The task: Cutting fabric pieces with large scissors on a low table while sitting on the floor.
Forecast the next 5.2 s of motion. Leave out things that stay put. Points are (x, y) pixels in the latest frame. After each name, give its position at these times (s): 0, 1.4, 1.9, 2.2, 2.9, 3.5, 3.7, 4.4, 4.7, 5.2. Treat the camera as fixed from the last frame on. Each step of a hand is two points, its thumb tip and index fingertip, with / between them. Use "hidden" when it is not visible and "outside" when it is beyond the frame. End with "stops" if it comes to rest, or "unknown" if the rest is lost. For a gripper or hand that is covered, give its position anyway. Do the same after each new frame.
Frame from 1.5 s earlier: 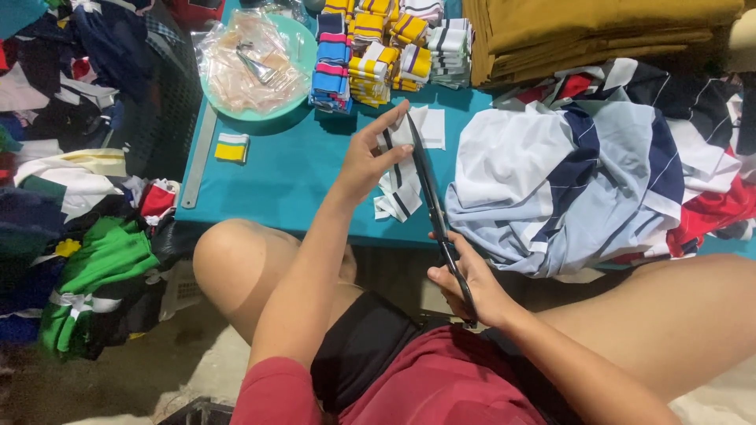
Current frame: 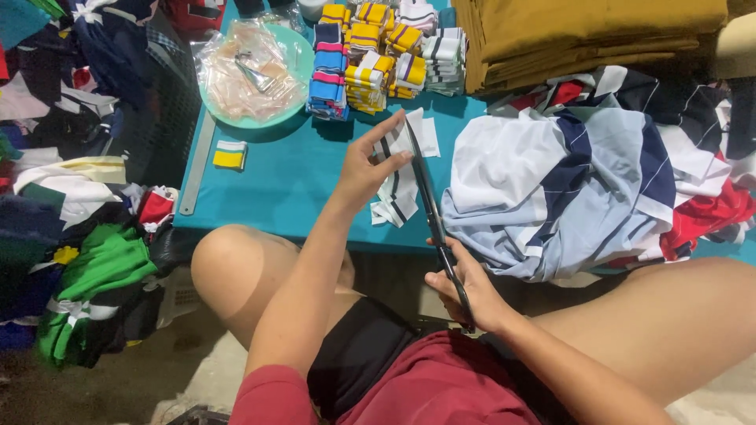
left hand: (414, 158)/(403, 111) (413, 158)/(407, 114) (424, 171)/(405, 112) (421, 169)/(403, 112) (422, 178)/(406, 114) (410, 156)/(404, 112) (409, 157)/(403, 111) (419, 179)/(405, 113) (420, 181)/(405, 115) (408, 160)/(402, 110)

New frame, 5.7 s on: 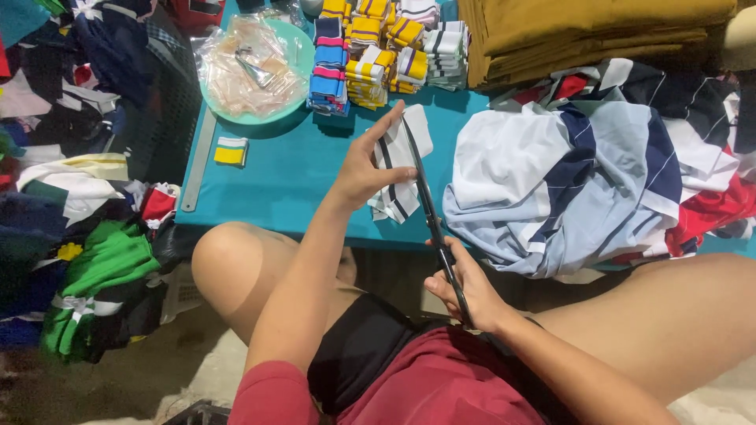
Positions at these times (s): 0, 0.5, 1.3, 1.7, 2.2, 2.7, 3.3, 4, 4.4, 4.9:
left hand: (421, 178)/(403, 107) (424, 179)/(404, 106) (414, 166)/(405, 107) (424, 180)/(406, 110) (412, 155)/(406, 110) (421, 177)/(406, 110) (425, 181)/(407, 109) (413, 156)/(406, 108) (415, 173)/(403, 106) (418, 174)/(402, 106)

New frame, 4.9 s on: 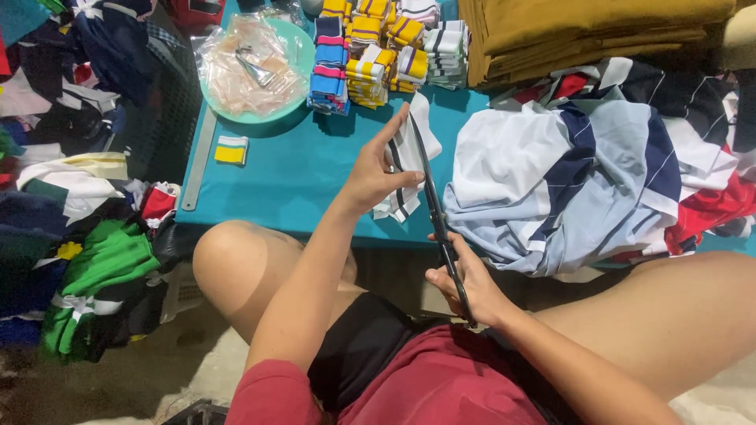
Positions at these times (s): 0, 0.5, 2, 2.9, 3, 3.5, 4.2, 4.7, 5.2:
large black scissors: (438, 220) (442, 218) (505, 143) (478, 159) (495, 160) (461, 182) (525, 172) (503, 222) (485, 232)
white fabric piece with black stripe: (408, 151) (391, 153) (404, 189) (418, 184) (433, 192) (439, 222) (462, 189) (409, 162) (414, 151)
left hand: (419, 173)/(403, 105) (371, 128)/(382, 113) (376, 186)/(393, 177) (405, 189)/(418, 162) (428, 201)/(436, 172) (430, 227)/(438, 197) (448, 172)/(455, 152) (418, 132)/(406, 95) (428, 151)/(418, 105)
right hand: (427, 273)/(426, 240) (431, 267)/(433, 235) (489, 195)/(517, 151) (466, 221)/(484, 174) (474, 221)/(495, 170) (451, 248)/(464, 195) (516, 221)/(514, 183) (540, 261)/(494, 233) (527, 269)/(476, 241)

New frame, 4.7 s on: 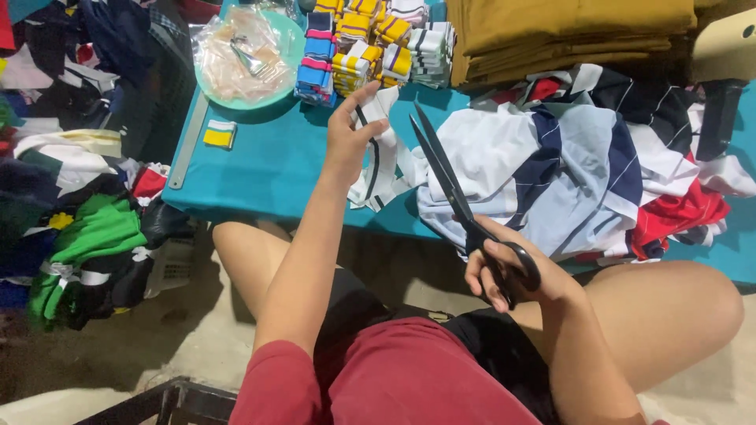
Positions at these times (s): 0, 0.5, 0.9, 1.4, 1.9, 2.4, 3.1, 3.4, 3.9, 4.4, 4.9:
large black scissors: (461, 207) (443, 215) (431, 214) (426, 219) stops
white fabric piece with black stripe: (382, 148) (385, 137) (402, 142) (396, 147) stops
left hand: (391, 119)/(380, 83) (398, 137)/(391, 93) (422, 163)/(400, 98) (418, 171)/(394, 103) (408, 158)/(395, 106) (409, 158)/(394, 105) (408, 160)/(393, 108) (405, 155)/(391, 106) (410, 159)/(396, 108) (416, 168)/(396, 106) (415, 167)/(396, 104)
right hand: (489, 243)/(454, 218) (476, 250)/(437, 224) (439, 272)/(425, 227) (429, 276)/(418, 234) (424, 273)/(417, 235) (424, 280)/(418, 235) (421, 275)/(417, 236) stops

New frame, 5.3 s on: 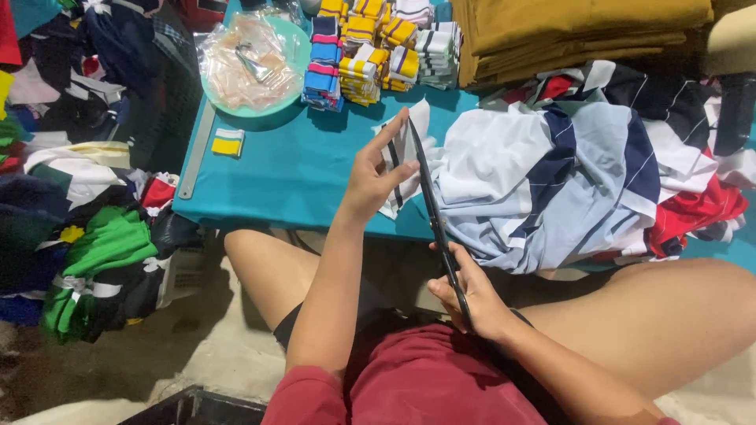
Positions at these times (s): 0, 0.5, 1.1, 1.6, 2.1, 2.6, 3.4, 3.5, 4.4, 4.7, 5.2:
left hand: (421, 163)/(407, 111) (422, 172)/(407, 118) (425, 171)/(407, 115) (413, 154)/(404, 113) (425, 171)/(406, 113) (427, 172)/(407, 112) (401, 145)/(410, 150) (401, 136)/(404, 150) (406, 143)/(408, 143) (396, 132)/(406, 135) (414, 140)/(424, 135)

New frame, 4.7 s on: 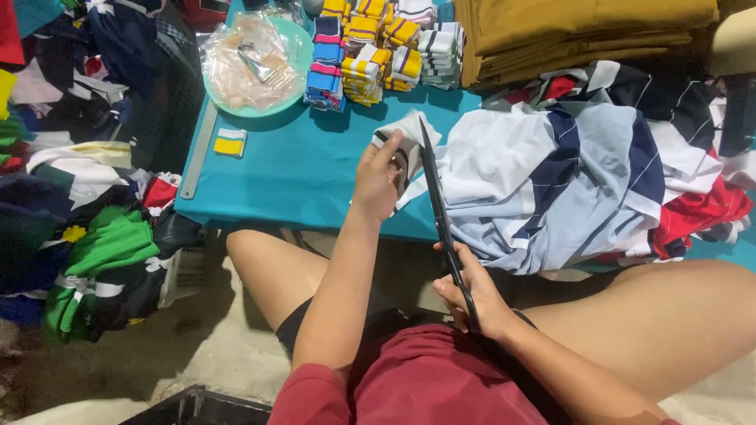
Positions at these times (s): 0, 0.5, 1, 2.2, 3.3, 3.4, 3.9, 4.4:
white fabric piece with black stripe: (409, 146) (413, 154) (415, 154) (410, 151) (416, 165) (418, 165) (420, 166) (416, 159)
left hand: (399, 131)/(409, 134) (417, 139)/(427, 134) (419, 141)/(430, 135) (420, 142)/(421, 135) (423, 148)/(429, 140) (423, 149)/(429, 142) (426, 148)/(432, 143) (424, 144)/(426, 141)

